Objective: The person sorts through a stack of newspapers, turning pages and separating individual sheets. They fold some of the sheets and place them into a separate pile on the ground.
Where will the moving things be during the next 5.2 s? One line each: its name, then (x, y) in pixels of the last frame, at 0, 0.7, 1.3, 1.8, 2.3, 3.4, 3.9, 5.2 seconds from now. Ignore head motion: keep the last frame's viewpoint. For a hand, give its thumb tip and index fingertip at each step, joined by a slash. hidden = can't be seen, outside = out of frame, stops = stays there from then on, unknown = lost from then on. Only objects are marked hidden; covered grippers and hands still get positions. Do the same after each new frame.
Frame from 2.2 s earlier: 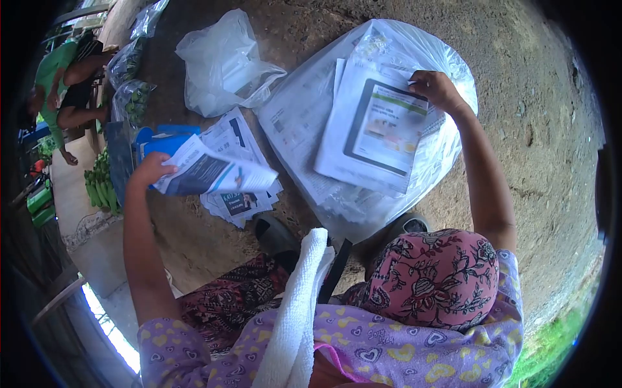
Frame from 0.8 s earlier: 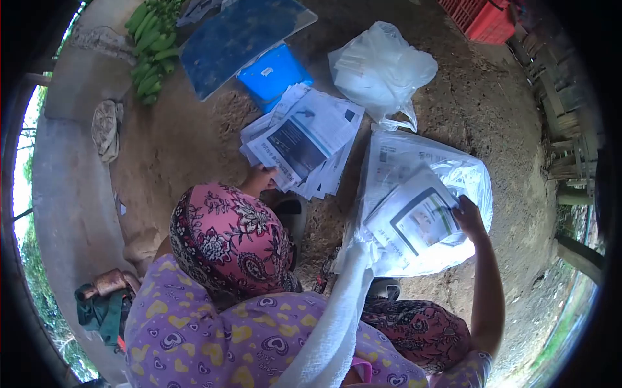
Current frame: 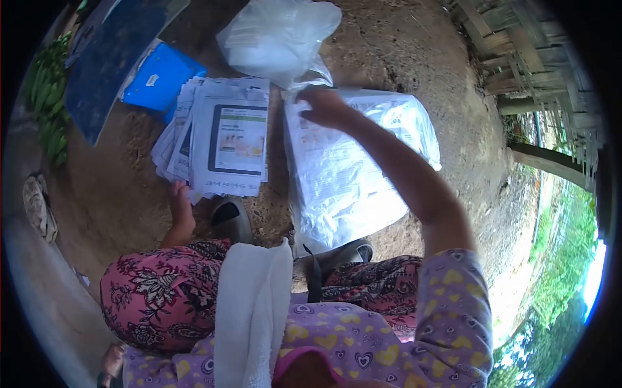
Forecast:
newspaper with man's portrait: hidden (391, 162) (391, 162) (391, 162) (393, 159) hidden (436, 142) (391, 150)
left hand: (182, 186)/(181, 180) (194, 173)/(189, 163) (197, 174)/(195, 166) (196, 177)/(195, 169) (199, 178)/(197, 170) (205, 133)/(209, 125) (313, 125)/(311, 109) (317, 134)/(310, 125)
right hand: (303, 114)/(300, 102) (395, 189)/(391, 175) (404, 180)/(399, 168) (421, 183)/(421, 178) (423, 169)/(422, 172) unknown

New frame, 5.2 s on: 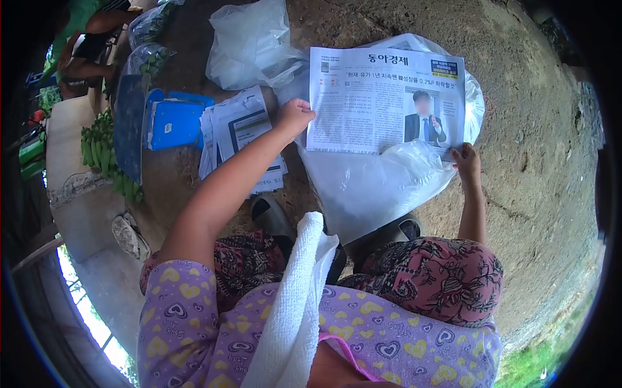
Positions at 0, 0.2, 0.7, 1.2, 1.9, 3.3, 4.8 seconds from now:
newspaper with man's portrait: (387, 102) (387, 100) (387, 101) (387, 99) (391, 99) (395, 100) (409, 104)
left hand: (315, 114)/(308, 108) (315, 117)/(311, 113) (332, 134)/(333, 128) (317, 118)/(309, 110) (321, 121)/(314, 112) (351, 122)/(346, 108) (372, 148)/(373, 136)
right hand: (452, 149)/(454, 149) (452, 148)/(454, 148) (451, 148)/(453, 148) (451, 149)/(453, 149) (451, 149)/(453, 150) (465, 141)/(475, 134) (450, 109)/(442, 109)

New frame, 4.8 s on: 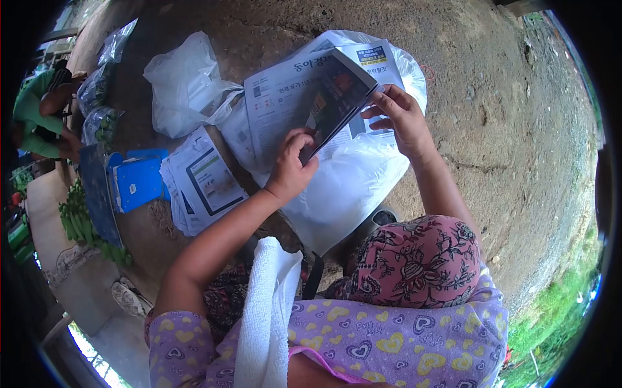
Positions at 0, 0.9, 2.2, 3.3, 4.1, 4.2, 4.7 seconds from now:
newspaper with man's portrait: (337, 102) (229, 38) (242, 106) (246, 105) (252, 108) (249, 110) (249, 121)
left hand: (314, 156)/(311, 145) (185, 51)/(195, 32) (213, 62)/(243, 67) (211, 65)/(241, 71) (205, 63)/(236, 66) (200, 61)/(237, 70) (218, 63)/(241, 71)
right hand: (376, 93)/(370, 95) (338, 7)/(325, 1) (247, 71)/(264, 64) (246, 66)/(263, 59) (269, 55)/(246, 34) (260, 61)/(247, 45) (227, 83)/(238, 62)

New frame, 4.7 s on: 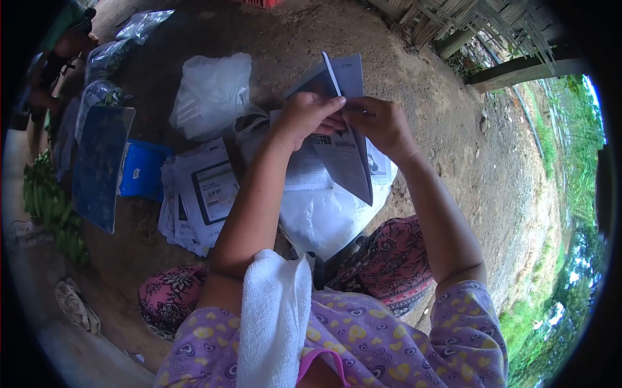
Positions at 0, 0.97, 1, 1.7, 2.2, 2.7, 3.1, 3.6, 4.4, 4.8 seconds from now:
newspaper with man's portrait: (344, 141) (346, 138) (345, 138) (350, 85) (347, 98) (367, 117) (351, 92) (343, 124) (327, 121) (331, 123)
left hand: (342, 99)/(342, 109) (339, 104)/(338, 109) (340, 104)/(338, 108) (233, 54)/(240, 54) (231, 54)/(236, 54) (251, 56)/(250, 51) (266, 111)/(263, 100) (272, 153)/(267, 149) (279, 133)/(291, 146) (283, 127)/(293, 136)
right hand: (348, 114)/(347, 104) (354, 112)/(354, 107) (354, 113)/(354, 108) (448, 68)/(441, 61) (451, 75)/(449, 73) (445, 68)/(440, 63) (435, 94)/(431, 92) (424, 140)/(421, 139) (318, 141)/(304, 125) (310, 157)/(307, 148)

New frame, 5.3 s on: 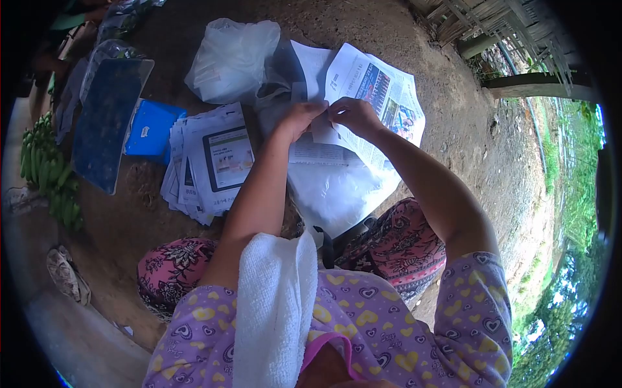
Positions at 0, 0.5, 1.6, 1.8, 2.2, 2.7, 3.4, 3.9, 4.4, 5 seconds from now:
newspaper with man's portrait: (365, 99) (366, 97) (370, 89) (376, 83) (373, 101) (362, 106) (372, 117) (370, 118) (371, 115) (365, 110)
left hand: (326, 103)/(329, 109) (327, 96)/(332, 110) (294, 117)/(295, 117) (293, 123)/(295, 126) (298, 136)/(296, 139) (300, 101)/(291, 97) (356, 165)/(366, 152) (369, 167)/(373, 153) (471, 167)/(472, 180) (500, 201)/(501, 215)
right hand: (332, 118)/(332, 112) (339, 112)/(334, 110) (469, 66)/(470, 65) (478, 99)/(474, 96) (448, 142)/(445, 143) (428, 155)/(424, 155) (382, 166)/(384, 147) (382, 165)/(382, 150) stops

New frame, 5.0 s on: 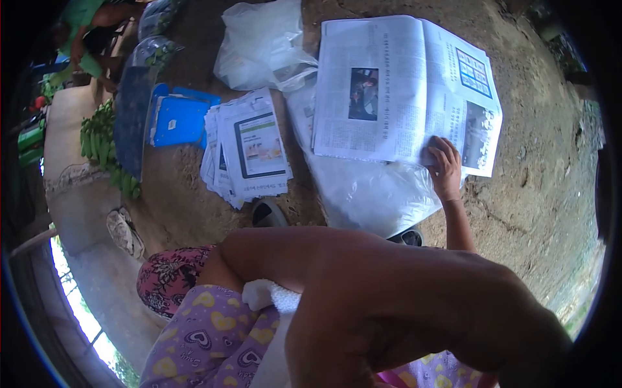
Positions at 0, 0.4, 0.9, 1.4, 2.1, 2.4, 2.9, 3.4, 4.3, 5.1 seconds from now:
newspaper with man's portrait: (413, 92) (413, 91) (410, 90) (420, 79) (455, 111) (446, 119) (453, 125) (471, 157) (463, 220) (436, 176)
left hand: outside outside outside (423, 147)/(437, 113) (405, 61)/(421, 37) (395, 73)/(407, 46) (365, 76)/(376, 61) (472, 123)/(473, 78) (483, 182)/(458, 162) (454, 155)/(431, 122)
right hand: (434, 165)/(433, 150) (437, 166)/(434, 150) (438, 164)/(435, 149) (452, 132)/(448, 127) (521, 110)/(522, 55) (494, 122)/(522, 93) (507, 133)/(528, 125) (512, 114)/(541, 105) (477, 211)/(510, 184) (500, 157)/(508, 143)

